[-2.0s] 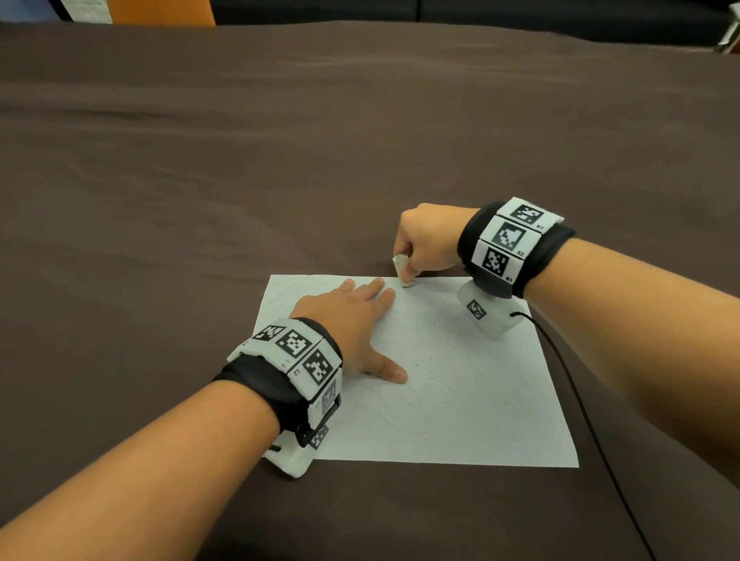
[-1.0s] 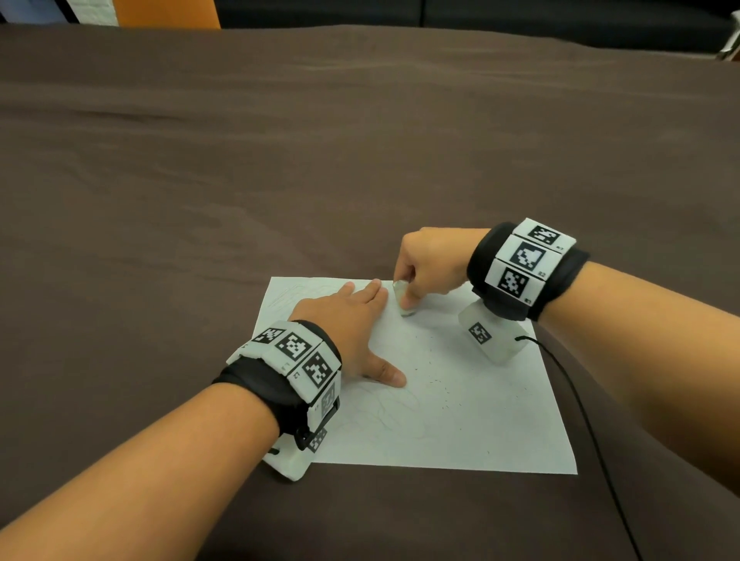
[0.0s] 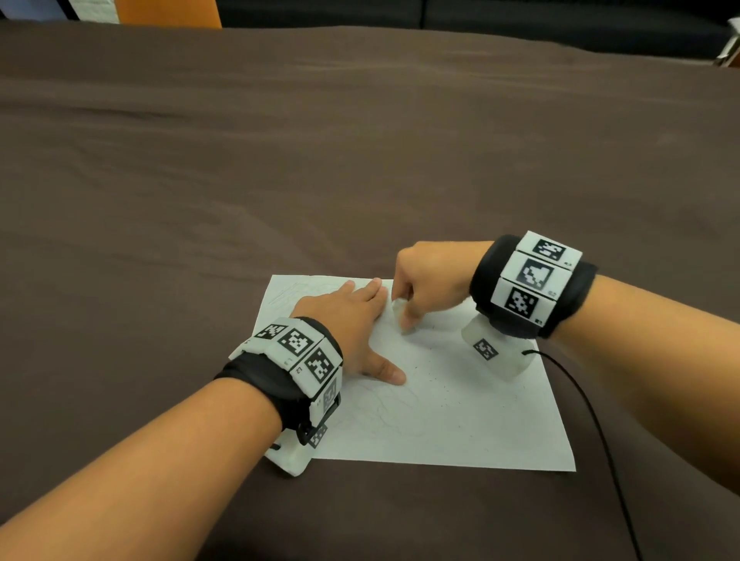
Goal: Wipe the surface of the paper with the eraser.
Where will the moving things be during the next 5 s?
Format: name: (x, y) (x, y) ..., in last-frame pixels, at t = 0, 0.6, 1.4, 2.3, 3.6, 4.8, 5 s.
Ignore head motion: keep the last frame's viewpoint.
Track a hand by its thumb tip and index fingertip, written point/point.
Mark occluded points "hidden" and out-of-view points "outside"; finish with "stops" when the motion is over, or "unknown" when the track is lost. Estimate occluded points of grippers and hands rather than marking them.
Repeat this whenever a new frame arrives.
small white eraser: (399, 311) (401, 314) (408, 313) (406, 323) (409, 387) (414, 415) (410, 353)
right hand: (402, 326)/(418, 320) (403, 329)/(417, 324) (409, 331)/(415, 327) (407, 337)/(415, 335) (411, 399)/(410, 391) (415, 429)/(407, 418) (408, 369)/(408, 366)

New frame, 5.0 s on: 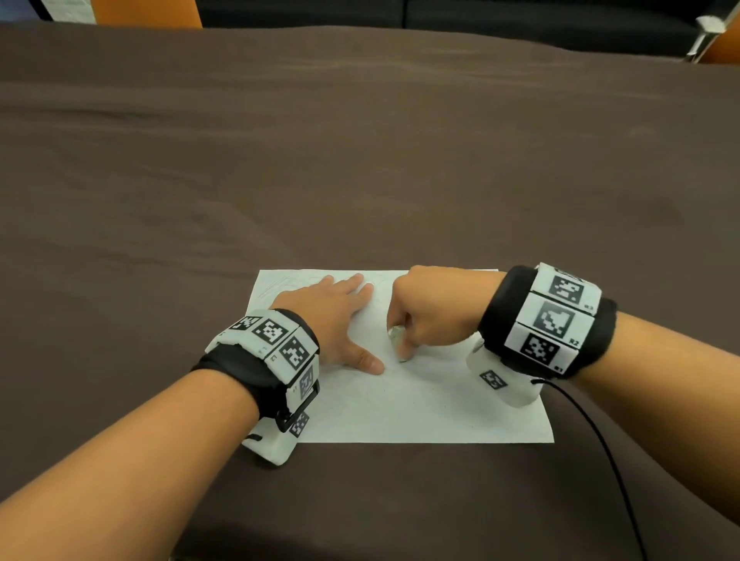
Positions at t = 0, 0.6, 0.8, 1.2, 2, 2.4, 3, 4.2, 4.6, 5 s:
small white eraser: (397, 339) (401, 302) (403, 334) (392, 267) (386, 286) (388, 273) (388, 263) (386, 262) (387, 293) (388, 306)
left hand: (385, 368)/(372, 281) (384, 368)/(367, 278) (381, 359)/(366, 287) (380, 359)/(372, 277) (381, 358)/(372, 274) (380, 358)/(372, 276) (381, 359)/(372, 276) (380, 359)/(369, 274) (380, 360)/(369, 277) (368, 367)/(360, 283)
right hand: (395, 353)/(396, 352) (402, 319)/(407, 316) (404, 347)/(402, 344) (390, 280)/(395, 276) (384, 298)/(385, 295) (384, 285)/(386, 283) (383, 276)/(387, 277) (384, 272)/(386, 272) (390, 308)/(396, 302) (389, 317)/(394, 315)

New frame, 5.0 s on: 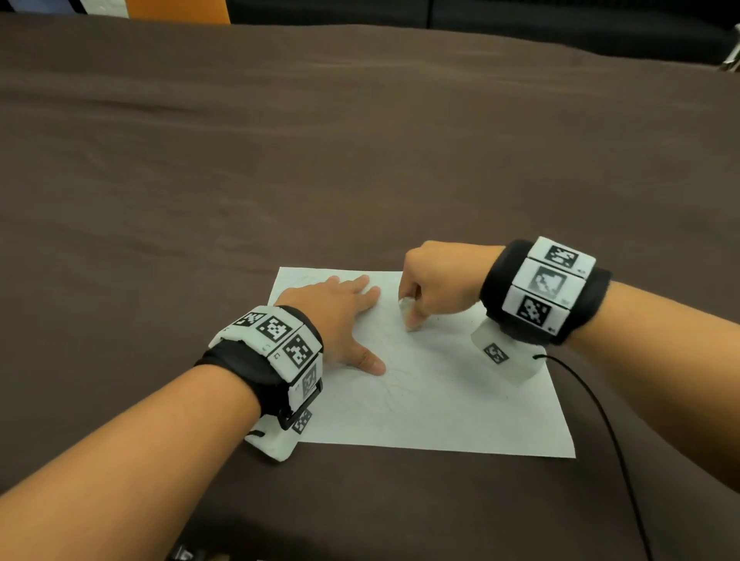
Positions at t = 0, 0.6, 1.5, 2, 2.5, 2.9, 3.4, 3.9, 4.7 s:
small white eraser: (407, 309) (404, 335) (402, 319) (410, 393) (413, 407) (398, 305) (409, 312) (408, 399) (404, 346)
right hand: (408, 321)/(413, 318) (406, 341)/(410, 346) (400, 337)/(407, 331) (414, 403)/(414, 401) (423, 417)/(422, 413) (400, 320)/(407, 318) (409, 333)/(415, 327) (409, 410)/(412, 405) (403, 364)/(424, 361)

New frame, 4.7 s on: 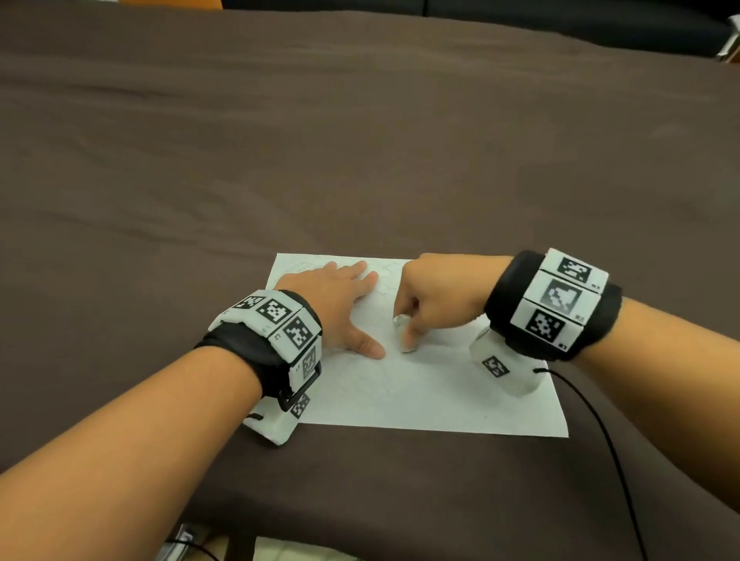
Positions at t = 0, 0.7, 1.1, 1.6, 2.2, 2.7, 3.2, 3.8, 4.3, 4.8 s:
small white eraser: (401, 329) (405, 319) (404, 266) (399, 265) (395, 244) (392, 249) (392, 248) (390, 249) (392, 247) (391, 267)
right hand: (399, 346)/(421, 343) (403, 338)/(412, 328) (401, 284)/(406, 279) (399, 276)/(405, 274) (394, 257)/(398, 258) (391, 259)/(395, 259) (389, 259)/(393, 259) (388, 258)/(389, 260) (390, 258)/(391, 260) (391, 278)/(395, 277)

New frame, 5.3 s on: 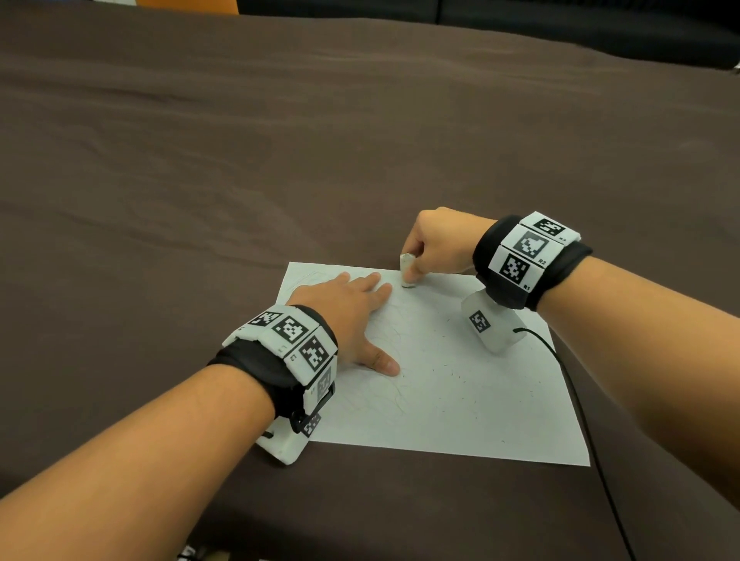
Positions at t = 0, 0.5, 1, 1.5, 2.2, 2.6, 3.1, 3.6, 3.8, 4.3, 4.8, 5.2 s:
small white eraser: (407, 270) (407, 291) (407, 288) (406, 278) (403, 322) (410, 272) (409, 281) (408, 303) (405, 309) (408, 309) (408, 332) (403, 382)
right hand: (404, 283)/(408, 283) (404, 303)/(412, 301) (403, 299)/(409, 297) (407, 287)/(409, 291) (406, 334)/(413, 328) (410, 279)/(412, 283) (408, 293)/(410, 294) (407, 318)/(429, 315) (407, 316)/(415, 324) (411, 316)/(427, 324) (409, 346)/(432, 343) (404, 395)/(418, 397)

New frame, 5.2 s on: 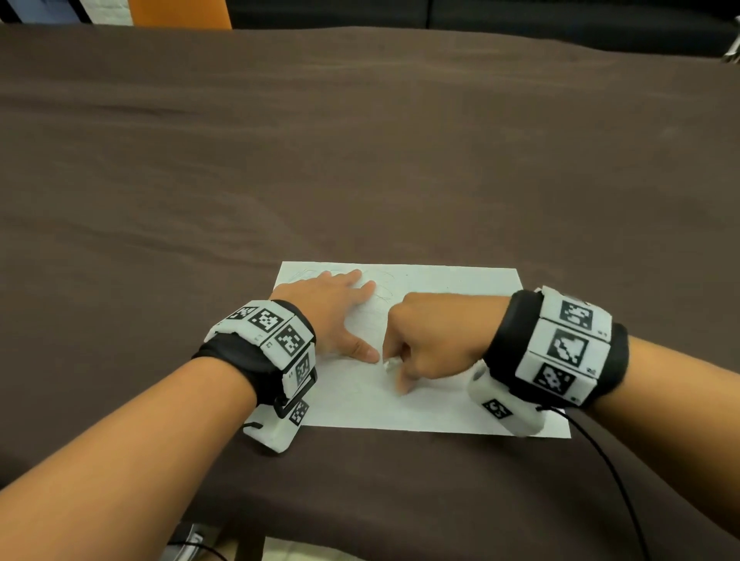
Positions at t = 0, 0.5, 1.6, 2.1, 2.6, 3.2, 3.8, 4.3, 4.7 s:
small white eraser: (392, 367) (391, 397) (382, 396) (393, 364) (397, 301) (404, 270) (388, 257) (387, 259) (390, 285)
right hand: (393, 379)/(406, 380) (394, 396)/(411, 403) (386, 393)/(406, 400) (394, 368)/(401, 376) (400, 312)/(409, 320) (406, 278)/(408, 284) (390, 259)/(397, 270) (388, 262)/(393, 272) (390, 289)/(391, 293)

